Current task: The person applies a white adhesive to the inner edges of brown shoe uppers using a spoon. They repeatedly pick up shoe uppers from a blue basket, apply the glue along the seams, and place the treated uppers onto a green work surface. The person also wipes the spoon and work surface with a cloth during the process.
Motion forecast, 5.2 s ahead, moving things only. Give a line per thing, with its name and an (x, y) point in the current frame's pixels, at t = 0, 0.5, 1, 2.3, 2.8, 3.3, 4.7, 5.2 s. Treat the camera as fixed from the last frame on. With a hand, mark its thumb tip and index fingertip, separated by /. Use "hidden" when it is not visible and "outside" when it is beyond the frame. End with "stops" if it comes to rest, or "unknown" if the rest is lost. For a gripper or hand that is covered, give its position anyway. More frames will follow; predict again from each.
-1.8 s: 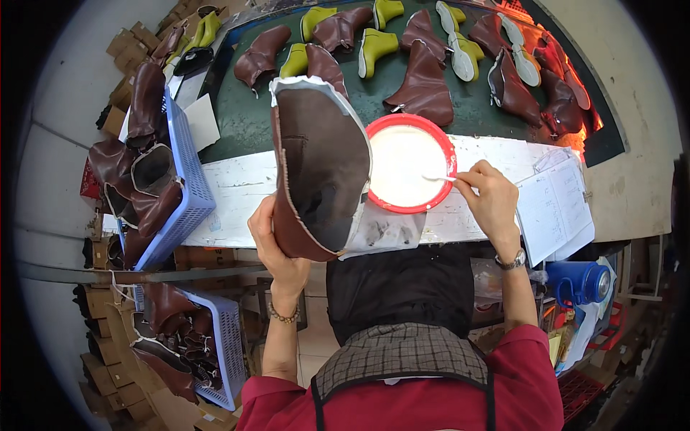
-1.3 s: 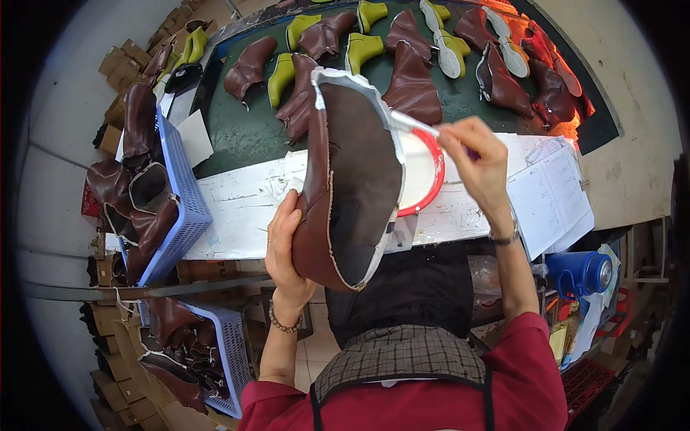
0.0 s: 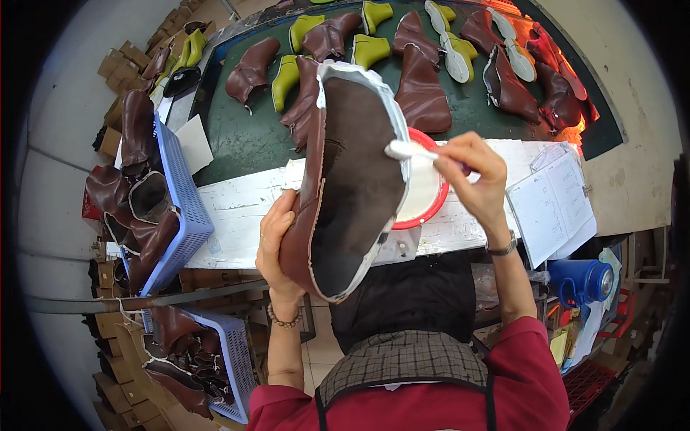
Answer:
brown leather shoe upper: (345, 183) (315, 169) (294, 178) (301, 225) (339, 247) (351, 262) (227, 131) (247, 139)
purple and white glue brush: (431, 157) (415, 165) (410, 173) (417, 172) (394, 166) (389, 176) (464, 180) (464, 180)
left hand: (313, 234)/(290, 215) (308, 219)/(273, 199) (310, 200)/(267, 184) (264, 254)/(259, 245) (298, 265)/(308, 245) (300, 269)/(310, 236) (262, 153)/(248, 144) (252, 152)/(243, 152)
right hand: (437, 156)/(436, 145) (423, 173)/(423, 159) (419, 181)/(419, 164) (421, 174)/(420, 163) (409, 167)/(407, 155) (398, 176)/(394, 163) (484, 211)/(488, 211) (483, 202)/(490, 207)

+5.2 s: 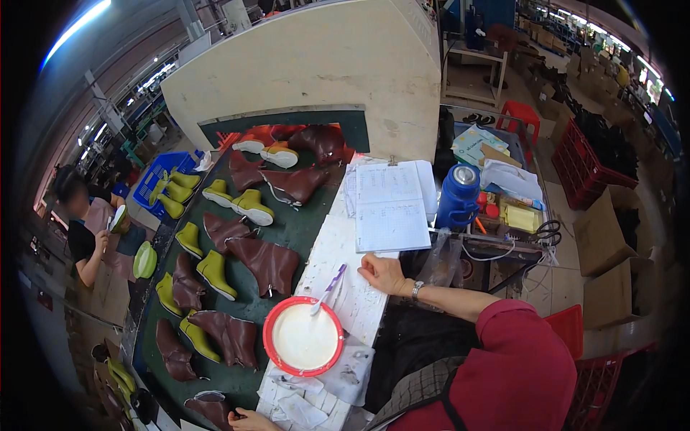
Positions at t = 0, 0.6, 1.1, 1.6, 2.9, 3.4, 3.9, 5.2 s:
crumpled white wiping cloth: (299, 385) (299, 385) (299, 385) (299, 385) (371, 290) (369, 300) (361, 348) (369, 285)
left hand: (237, 409)/(232, 414) outside (279, 429)/(277, 425) (293, 384)/(281, 383) (360, 365)/(344, 359) stops
right hand: (359, 272)/(366, 267) (359, 290)/(360, 286) (360, 266)/(357, 264) (370, 268)/(367, 267) (372, 295)/(365, 292) (376, 298)/(368, 294) (371, 336)/(366, 333) (364, 281)/(364, 274)

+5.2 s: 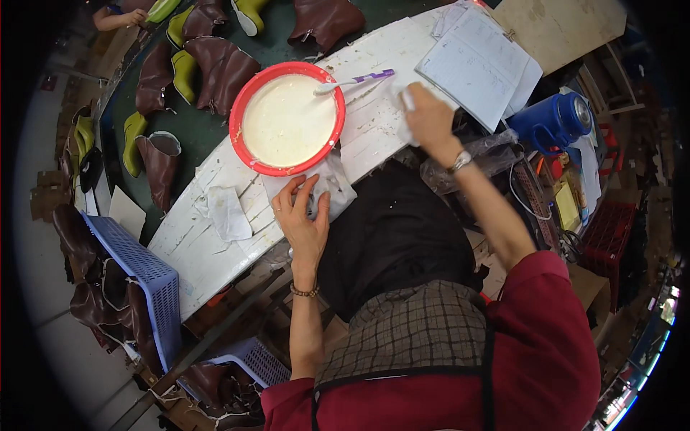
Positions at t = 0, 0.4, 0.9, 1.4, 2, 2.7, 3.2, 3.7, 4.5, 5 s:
purple and white glue brush: (355, 81) (355, 81) (355, 81) (355, 81) (355, 81) (355, 81) (355, 81) (352, 63) (272, 243) (259, 222)
crumpled white wiping cloth: (406, 111) (418, 107) (404, 125) (433, 177) (405, 201) (421, 191) (357, 205) (266, 221) (229, 227) (225, 211)
left hand: (326, 195)/(316, 177) (326, 194)/(316, 177) (328, 201)/(325, 183) (364, 216)/(366, 194) (393, 232)/(374, 188) (390, 235)/(368, 187) (370, 205)/(375, 198) (253, 224)/(258, 214) (184, 218)/(209, 225) (181, 205)/(202, 218)
right hand: (399, 106)/(405, 99) (409, 110)/(407, 99) (395, 114)/(404, 108) (431, 182)/(421, 178) (412, 197)/(402, 194) (427, 187)/(419, 182) (363, 204)/(351, 183) (368, 80)/(363, 71) (276, 236)/(291, 246) (285, 230)/(301, 232)

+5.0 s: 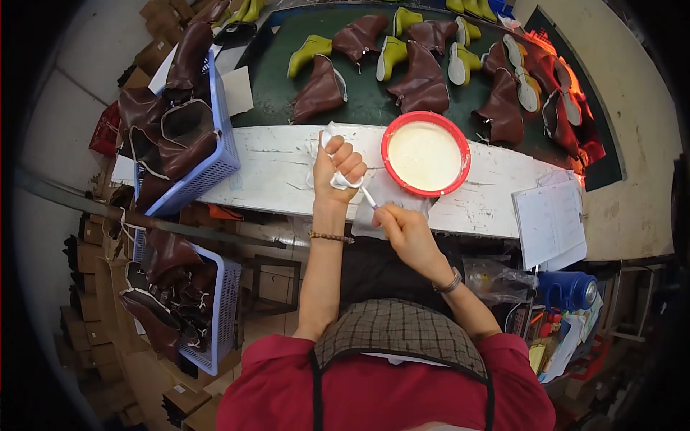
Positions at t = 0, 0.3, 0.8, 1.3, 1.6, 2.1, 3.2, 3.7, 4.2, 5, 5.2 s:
purple and white glue brush: (365, 194) (383, 207) (380, 207) (367, 213) (413, 204) (435, 195) (457, 210) (455, 211) (452, 212) stops
crumpled white wiping cloth: (339, 166) (295, 152) (360, 175) (345, 185) (341, 149) hidden (364, 193) stops
orange-handled awl: hidden hidden hidden hidden hidden hidden (565, 332) (509, 215) (516, 203) (486, 215) (485, 194)
left hand: (316, 131)/(325, 154) (273, 132)/(297, 134) (368, 164)/(374, 161) (324, 156)/(335, 171) (358, 151)/(331, 133) (405, 162)/(402, 137) (469, 213)/(470, 207) stops
right hand: (378, 214)/(382, 225) (398, 219)/(385, 241) (379, 221)/(382, 222) (375, 221)/(375, 242) (420, 220)/(407, 236) (443, 205)/(422, 219) (556, 324)/(555, 327) (505, 214)/(508, 211) (510, 201)/(511, 203) (482, 215)/(486, 206) (481, 202)/(484, 195)

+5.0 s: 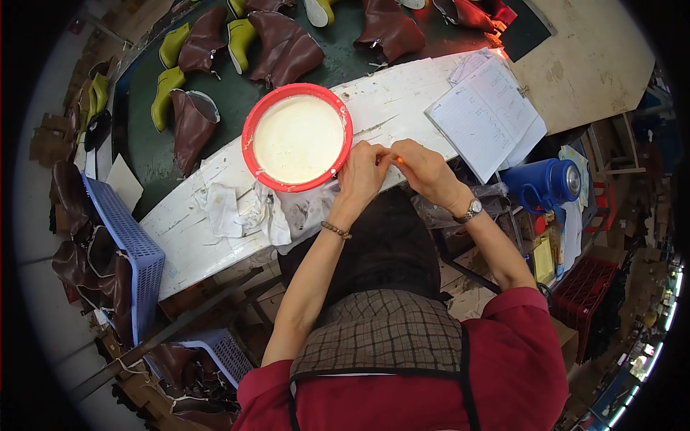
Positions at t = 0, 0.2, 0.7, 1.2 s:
orange-handled awl: (399, 161) (387, 137) (407, 125) (417, 136)
right hand: (396, 160)/(394, 151) (388, 146)/(387, 136) (402, 127)/(407, 124) (409, 137)/(412, 130)

